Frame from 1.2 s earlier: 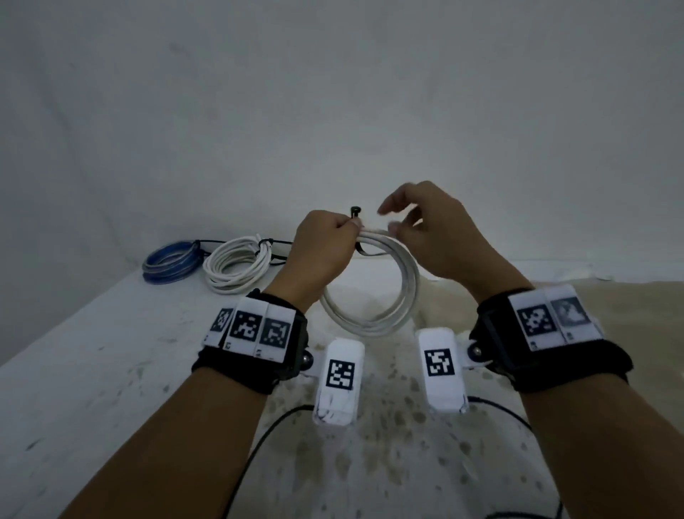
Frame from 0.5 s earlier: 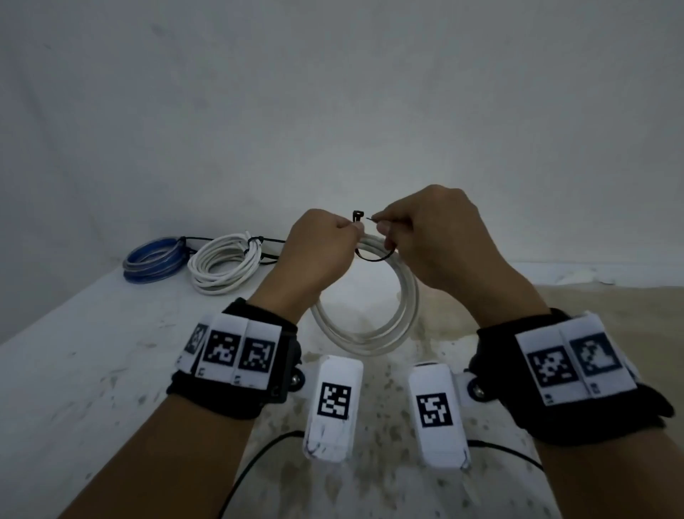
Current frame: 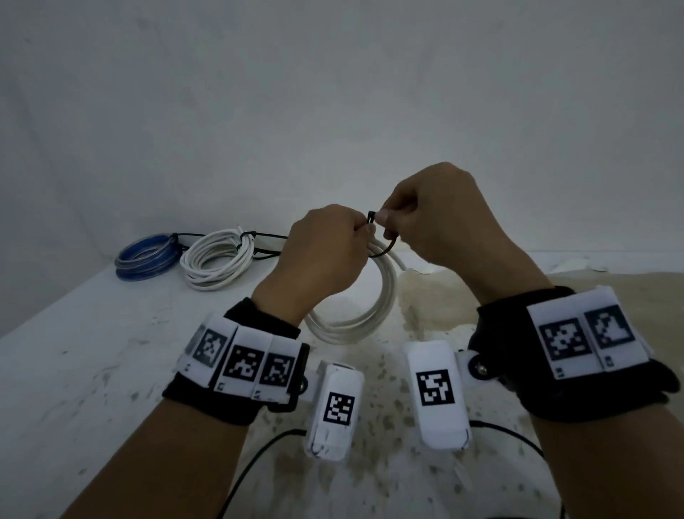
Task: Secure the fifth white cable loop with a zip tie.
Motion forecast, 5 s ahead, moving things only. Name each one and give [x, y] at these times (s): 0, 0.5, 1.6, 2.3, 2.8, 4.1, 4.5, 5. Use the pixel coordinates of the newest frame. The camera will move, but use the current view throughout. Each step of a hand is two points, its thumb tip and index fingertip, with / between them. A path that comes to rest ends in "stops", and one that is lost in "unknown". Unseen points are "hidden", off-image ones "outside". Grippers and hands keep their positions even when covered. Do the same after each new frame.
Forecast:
white cable loop: [351, 291] [391, 296] [409, 291] [403, 301] [399, 292] [395, 291] [404, 298] [359, 291]
black zip tie: [379, 240] [416, 226] [418, 193] [415, 216] [407, 193] [411, 193] [421, 203] [383, 184]
left hand: [368, 218]/[365, 249] [412, 227]/[398, 257] [394, 204]/[418, 214] [395, 222]/[411, 241] [386, 212]/[407, 228] [419, 230]/[417, 241] [419, 238]/[414, 259] [367, 221]/[368, 223]
right hand: [375, 212]/[380, 221] [417, 191]/[415, 197] [410, 151]/[416, 169] [401, 213]/[413, 234] [396, 191]/[409, 213] [399, 202]/[412, 221] [411, 208]/[418, 222] [363, 203]/[371, 209]

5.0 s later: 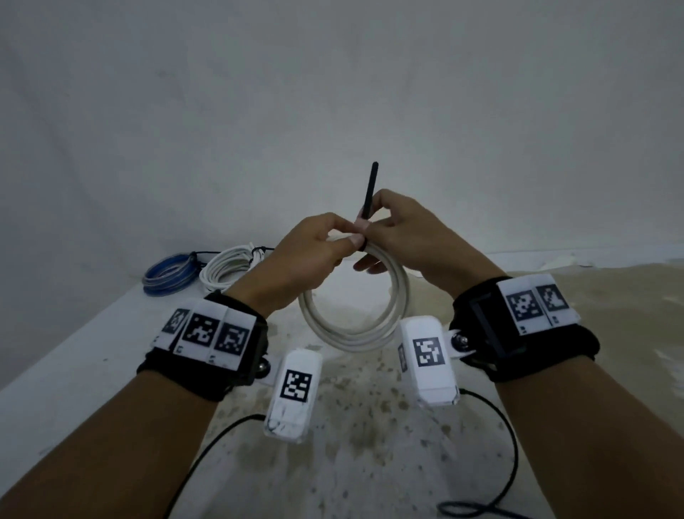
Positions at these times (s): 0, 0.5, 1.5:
white cable loop: [354, 293] [298, 256] [217, 256]
black zip tie: [369, 201] [327, 146] hidden
left hand: [358, 232]/[359, 234] [249, 172]/[272, 209] [179, 275]/[190, 285]
right hand: [353, 218]/[361, 222] [309, 178]/[315, 172] [248, 232]/[238, 236]

